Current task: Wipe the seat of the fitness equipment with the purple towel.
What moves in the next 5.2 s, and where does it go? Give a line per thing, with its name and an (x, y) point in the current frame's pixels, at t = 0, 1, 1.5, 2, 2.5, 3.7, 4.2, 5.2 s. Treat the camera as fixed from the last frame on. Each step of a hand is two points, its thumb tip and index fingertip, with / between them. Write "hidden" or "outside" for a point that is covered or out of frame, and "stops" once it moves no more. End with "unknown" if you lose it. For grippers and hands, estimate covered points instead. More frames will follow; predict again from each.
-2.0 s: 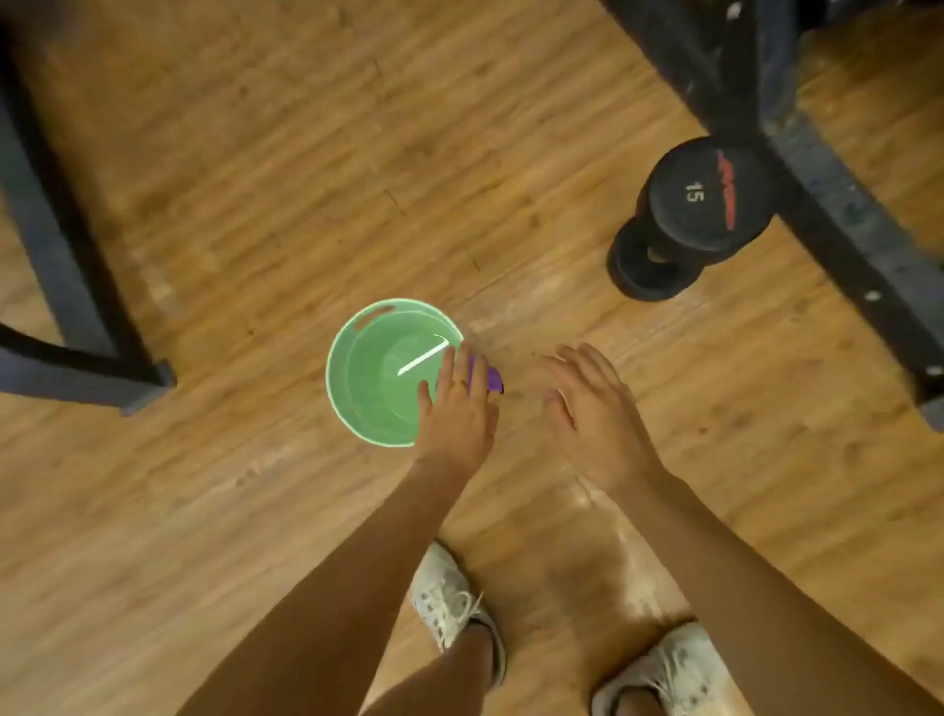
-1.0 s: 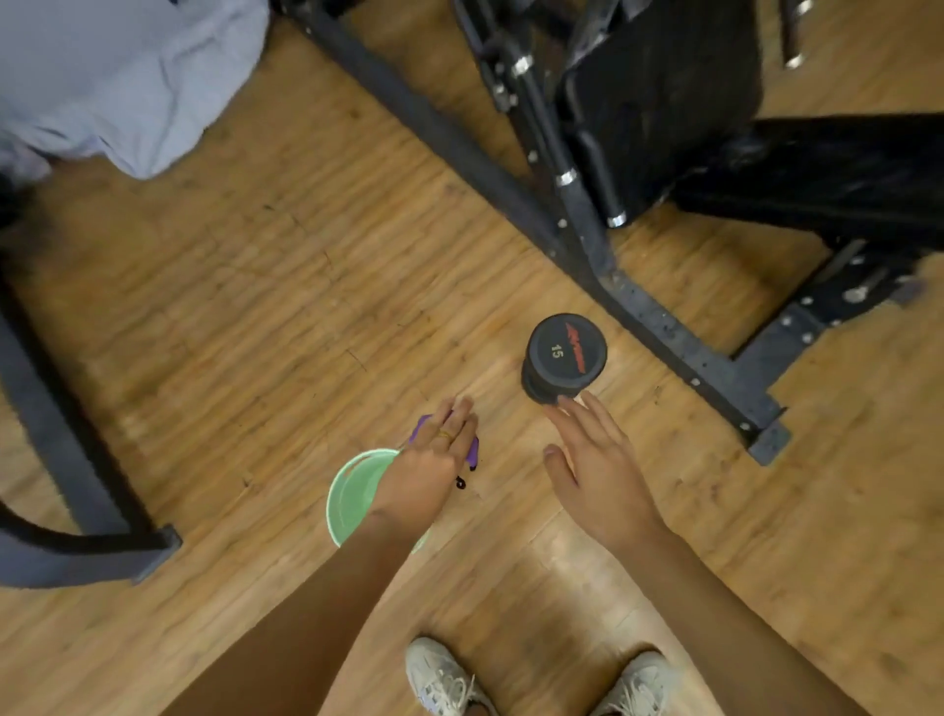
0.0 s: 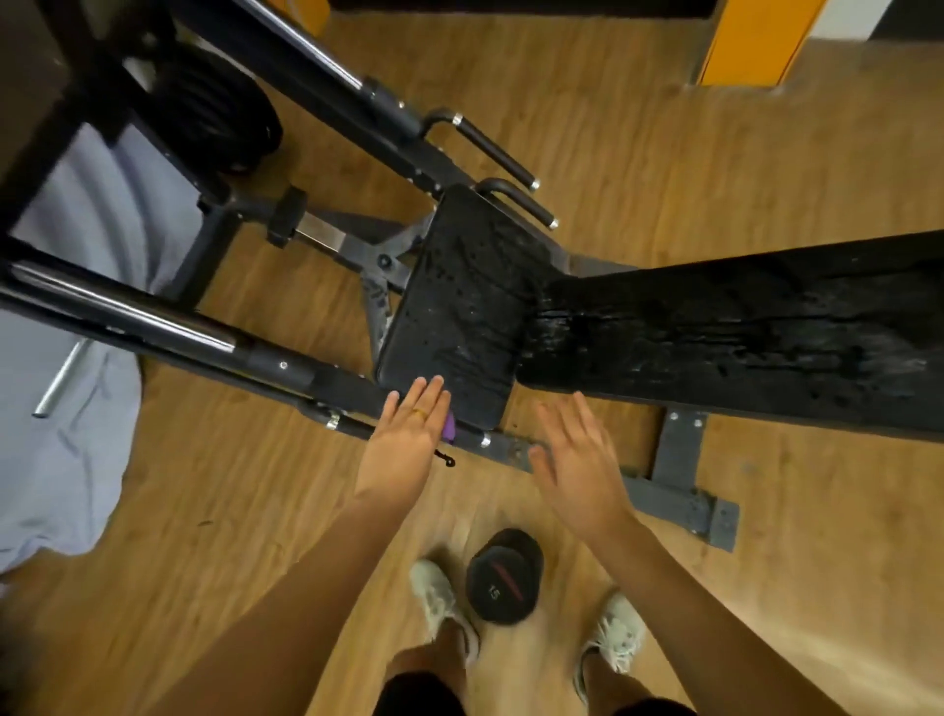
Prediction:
purple towel: (444, 427) (434, 306) (423, 300) (431, 290) (424, 287) (426, 281) (443, 241) (459, 204)
left hand: (405, 463)/(434, 406) (413, 304)/(448, 308) (433, 322)/(422, 327) (431, 312)/(440, 284) (418, 294)/(424, 272) (421, 292)/(428, 265) (442, 246)/(446, 225) (455, 211)/(463, 192)
right hand: (538, 444)/(540, 408) (488, 321)/(501, 305) (481, 327)/(494, 316) stops

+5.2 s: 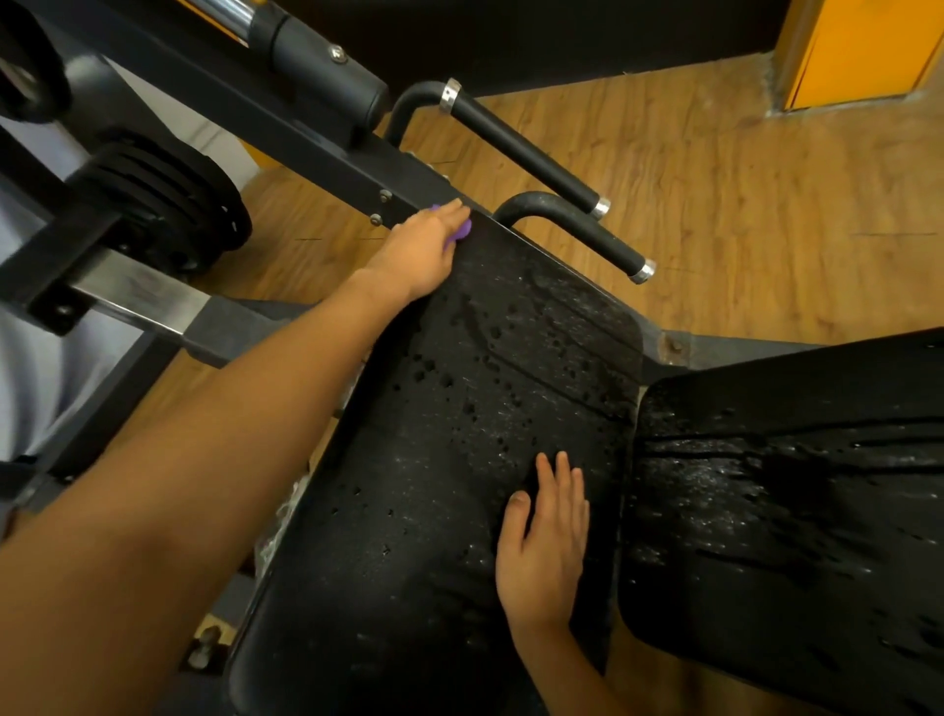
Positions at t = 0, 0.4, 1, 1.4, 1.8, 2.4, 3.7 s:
purple towel: (459, 227) (446, 254) (461, 223) (470, 204) (419, 307) (410, 323) (336, 470)
left hand: (450, 240)/(465, 206) (454, 256)/(451, 235) (459, 228)/(459, 198) (464, 213)/(471, 204) (413, 319)/(420, 277) (403, 339)/(406, 294) (338, 491)/(340, 418)

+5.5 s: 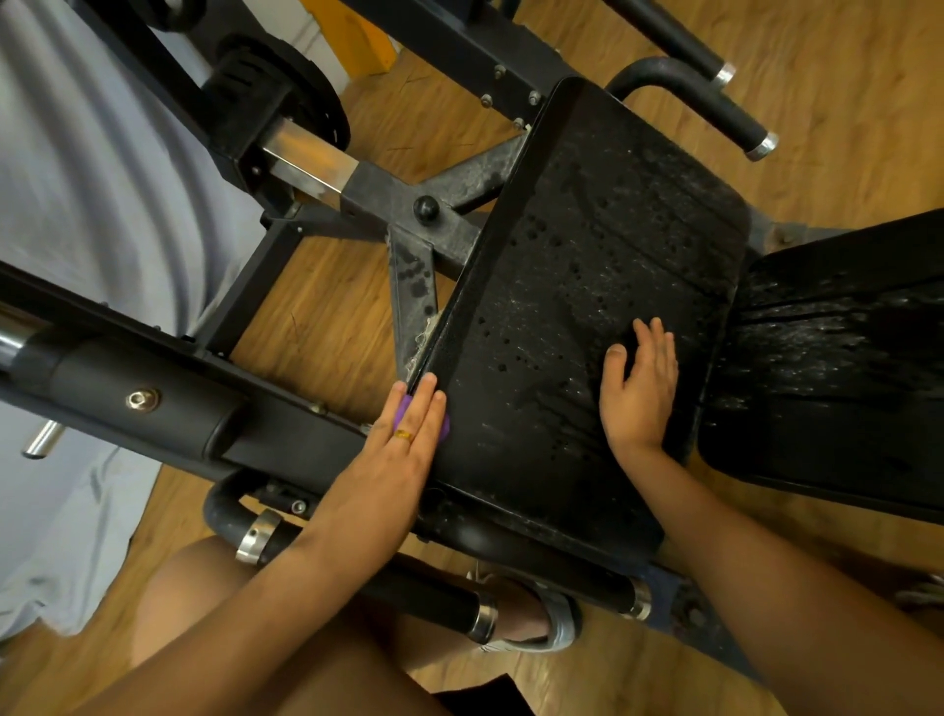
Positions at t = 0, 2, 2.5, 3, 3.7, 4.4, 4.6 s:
purple towel: (422, 418) hidden hidden hidden (638, 494) (601, 470) (602, 466)
right hand: (623, 347)/(643, 324) (626, 348)/(644, 322) (625, 349)/(643, 323) (622, 351)/(638, 320) (675, 394)/(671, 373) (606, 459)/(661, 444) (593, 458)/(632, 449)

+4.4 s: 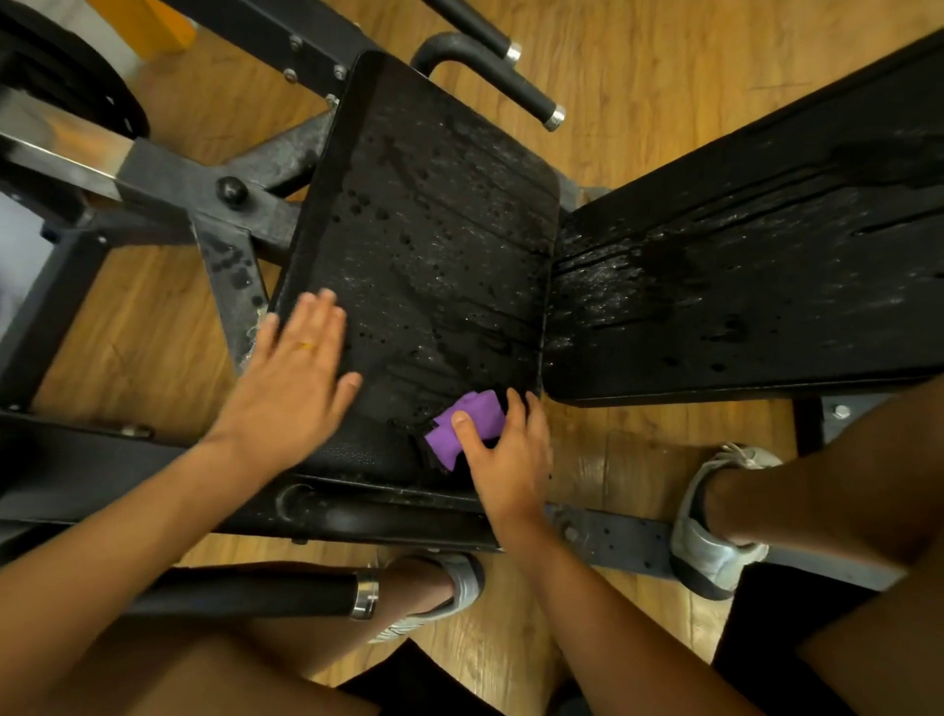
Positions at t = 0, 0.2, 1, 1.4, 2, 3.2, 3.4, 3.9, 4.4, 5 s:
purple towel: (463, 427) (462, 423) (507, 412) (500, 413) (503, 370) (505, 296) (508, 256) (515, 236) (512, 238) (531, 168)
left hand: (355, 372)/(330, 309) (333, 357)/(294, 295) (333, 357)/(300, 288) (334, 351)/(299, 287) (339, 355)/(302, 289) (341, 356)/(319, 302) stops
right hand: (464, 414)/(512, 391) (452, 416)/(488, 401) (483, 421)/(502, 372) (491, 417)/(513, 377) (502, 382)/(518, 347) (508, 303)/(523, 271) (512, 264)/(526, 232) (519, 242)/(534, 212) (518, 247)/(532, 217) (530, 181)/(534, 159)

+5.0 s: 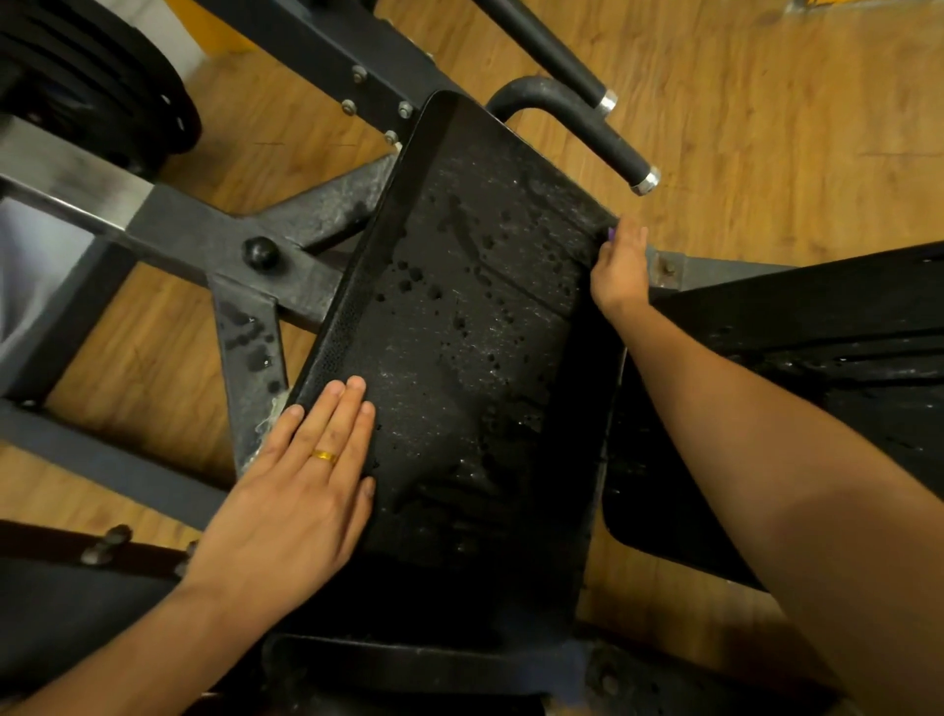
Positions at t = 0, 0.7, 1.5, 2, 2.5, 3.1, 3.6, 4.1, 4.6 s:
purple towel: (611, 235) (603, 244) (574, 201) (563, 206) (556, 197) (449, 108) (579, 209) (601, 252) (578, 387)
right hand: (609, 250)/(616, 224) (602, 256)/(608, 231) (570, 212)/(574, 177) (571, 218)/(553, 169) (564, 220)/(548, 171) (466, 126)/(442, 76) (590, 236)/(576, 191) (609, 280)/(610, 233) (580, 418)/(592, 368)

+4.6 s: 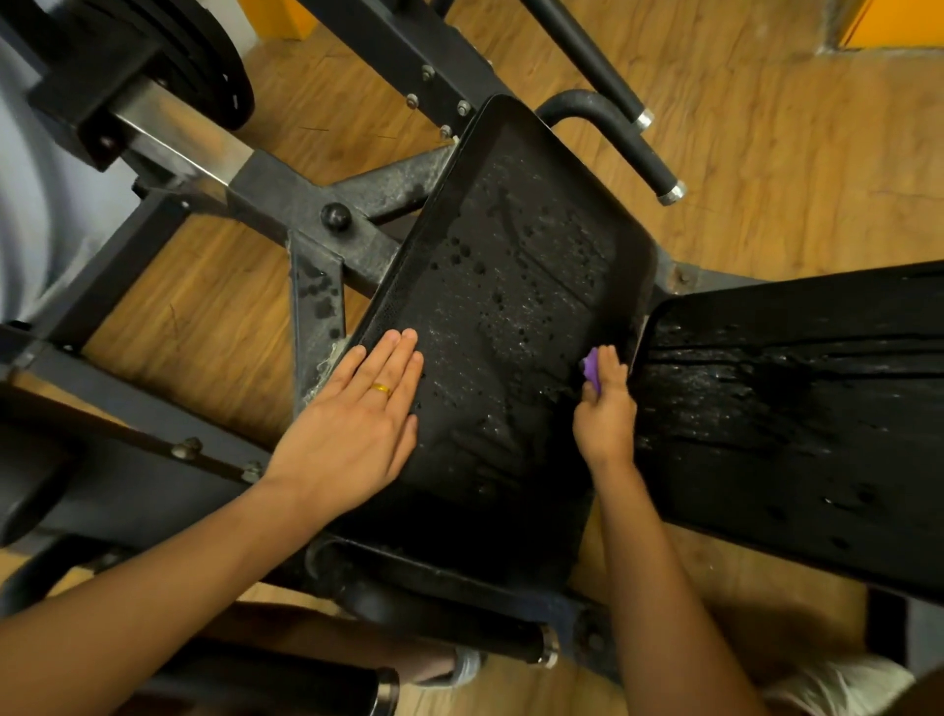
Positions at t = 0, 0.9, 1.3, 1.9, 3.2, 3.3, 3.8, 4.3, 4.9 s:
purple towel: (593, 369) (449, 475) (482, 500) (487, 456) (363, 401) (353, 400) (370, 390) (387, 382) (433, 292)
left hand: (411, 414)/(408, 348) (422, 422)/(422, 361) (472, 491)/(469, 417) (511, 504)/(488, 434) (353, 448)/(401, 380) (334, 441)/(361, 363) (392, 355)/(407, 298) (382, 395)/(402, 334) (430, 294)/(439, 244)
right hand: (592, 395)/(607, 353) (414, 508)/(465, 441) (508, 497)/(511, 452) (538, 476)/(553, 439) (547, 464)/(560, 425) (547, 465)/(560, 425) (548, 466)/(561, 427) (535, 459)/(560, 420) (537, 457)/(561, 420)

